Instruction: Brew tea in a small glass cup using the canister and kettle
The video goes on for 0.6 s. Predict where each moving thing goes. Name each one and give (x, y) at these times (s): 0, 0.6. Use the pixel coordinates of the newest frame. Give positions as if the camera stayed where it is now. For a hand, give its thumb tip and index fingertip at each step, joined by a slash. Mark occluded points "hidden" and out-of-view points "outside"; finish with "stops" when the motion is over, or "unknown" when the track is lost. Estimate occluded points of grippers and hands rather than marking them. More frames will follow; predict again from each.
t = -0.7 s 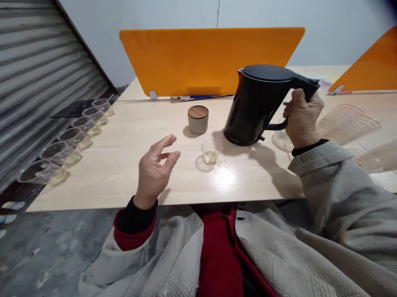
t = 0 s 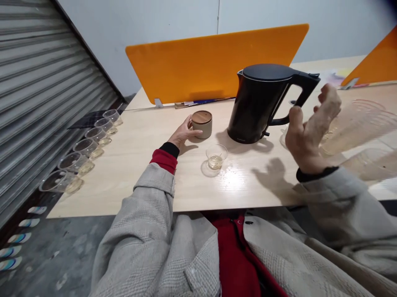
right hand: (285, 110)/(315, 88) (234, 146)/(223, 140)

